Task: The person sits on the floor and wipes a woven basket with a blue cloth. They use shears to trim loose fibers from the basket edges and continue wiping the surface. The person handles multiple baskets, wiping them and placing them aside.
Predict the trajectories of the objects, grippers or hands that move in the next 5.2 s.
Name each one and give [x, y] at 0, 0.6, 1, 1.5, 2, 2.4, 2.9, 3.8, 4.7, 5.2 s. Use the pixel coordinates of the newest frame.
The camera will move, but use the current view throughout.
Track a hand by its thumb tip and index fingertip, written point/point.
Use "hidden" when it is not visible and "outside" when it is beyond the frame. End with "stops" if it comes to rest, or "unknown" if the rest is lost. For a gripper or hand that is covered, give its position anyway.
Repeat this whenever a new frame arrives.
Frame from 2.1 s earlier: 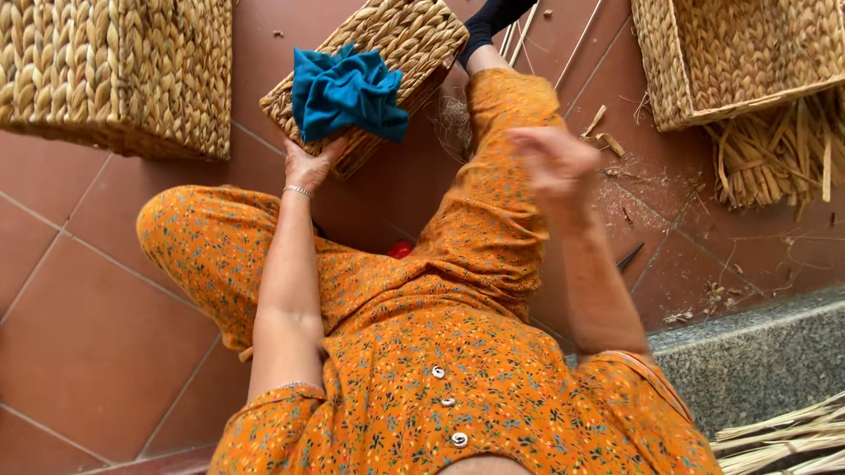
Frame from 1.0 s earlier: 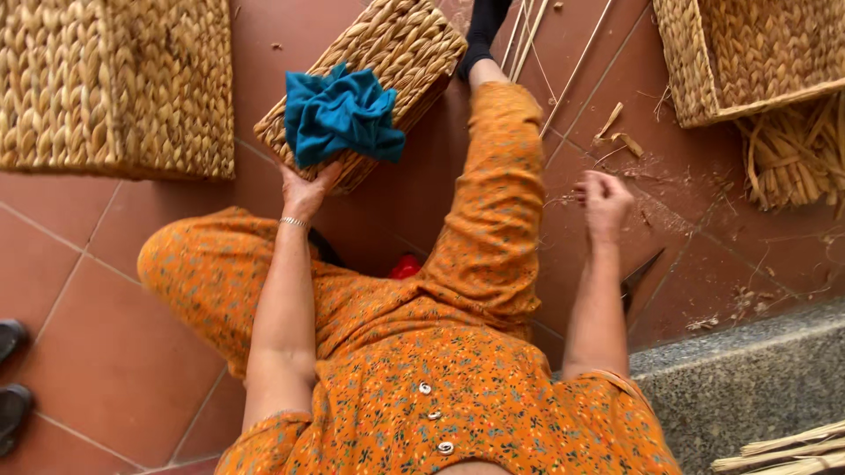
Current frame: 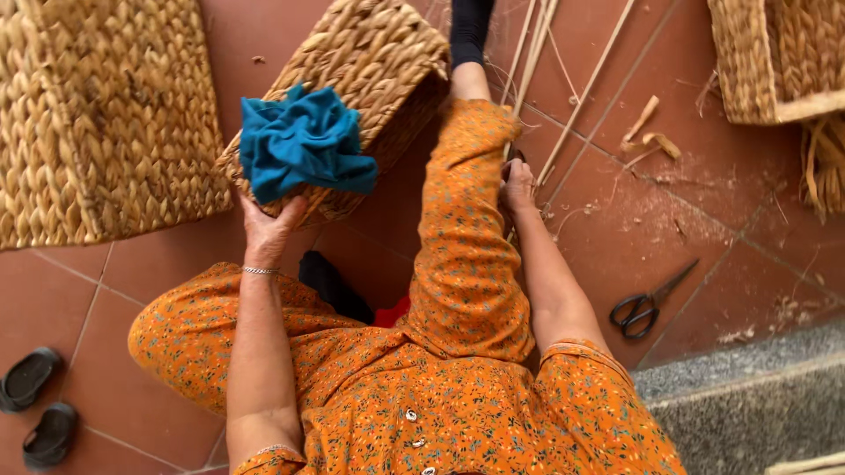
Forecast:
small rectangular woven basket: [346, 99] [335, 98] [335, 98] [335, 98] [347, 89] [333, 100] [343, 98] [381, 99] [383, 108] [372, 97]
blue cloth: [304, 142] [322, 148] [255, 160] [232, 145] [267, 156] [359, 127] [297, 164] [170, 151] [101, 185] [63, 204]
dark metal shears: [512, 158] [554, 144] [604, 127] [401, 30] [375, 27] [348, 30] [346, 44] [356, 78] [293, 123] [402, 170]
left hand: [304, 198]/[243, 170] [374, 187]/[332, 134] [266, 173]/[226, 160] [232, 159]/[181, 155] [297, 184]/[257, 157] [372, 146]/[368, 129] [308, 178]/[294, 154] [149, 161]/[142, 159] unknown
right hand: [505, 172]/[508, 163] [555, 187]/[556, 181] [649, 140]/[682, 120] [465, 33]/[486, 4] [444, 31]/outside [437, 34]/[461, 3] [437, 43]/[461, 11] [484, 42]/[498, 38] [493, 86]/[510, 76] [459, 148]/[457, 151]

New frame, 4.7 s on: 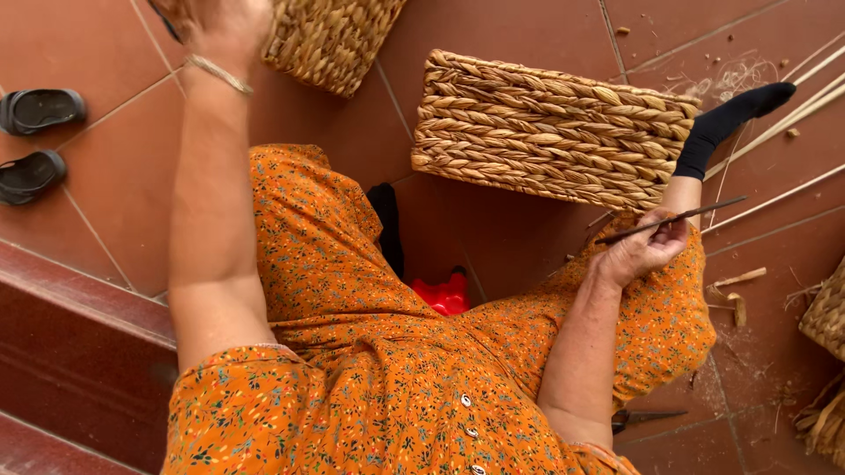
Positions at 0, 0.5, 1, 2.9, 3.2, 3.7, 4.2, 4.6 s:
small rectangular woven basket: [552, 132] [561, 122] [546, 152] [687, 125] [687, 125] [646, 111] [656, 107] [669, 118]
blue cloth: outside outside outside [390, 42] [608, 134] [734, 101] [638, 97] [615, 76]
dark metal shears: [668, 220] [563, 235] [526, 218] stops
right hand: [671, 210]/[683, 210] [564, 206]/[557, 204] [690, 207]/[655, 194] [686, 169]/[698, 160] [604, 149]/[637, 108] [665, 103]/[692, 81] [653, 142]/[634, 128] [593, 134]/[578, 102]

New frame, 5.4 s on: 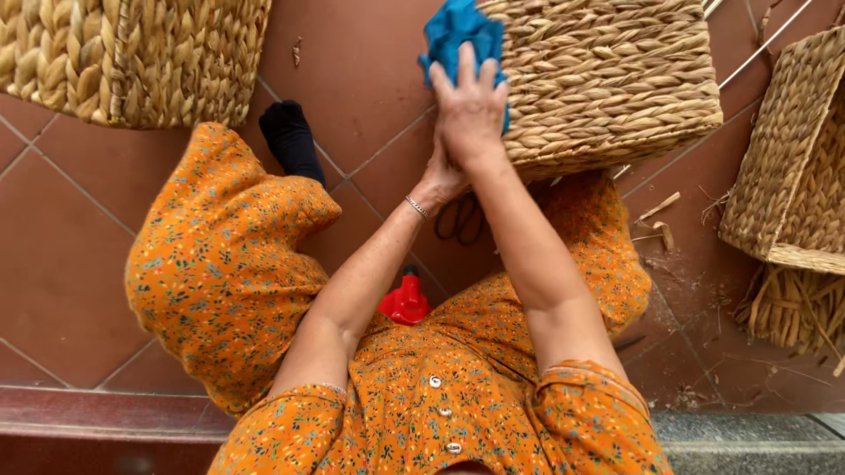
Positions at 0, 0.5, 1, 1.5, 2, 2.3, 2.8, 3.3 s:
small rectangular woven basket: [588, 79] [559, 85] [570, 102] [570, 89] [559, 81] [565, 70] [539, 72] [577, 58]
blue cloth: [463, 50] [662, 47] [635, 84] [489, 139] [610, 84] [518, 129] [708, 92] [552, 91]
left hand: [497, 160]/[453, 98] [487, 175]/[427, 99] [486, 178]/[447, 99] [467, 176]/[434, 107] [467, 178]/[431, 98] [455, 173]/[428, 102] [427, 176]/[413, 105] [519, 193]/[458, 72]
right hand: [457, 98]/[440, 66] [657, 84]/[655, 39] [655, 135]/[638, 107] [490, 187]/[473, 165] [590, 146]/[586, 115] [529, 171]/[514, 155] [692, 120]/[717, 82] [522, 180]/[517, 136]

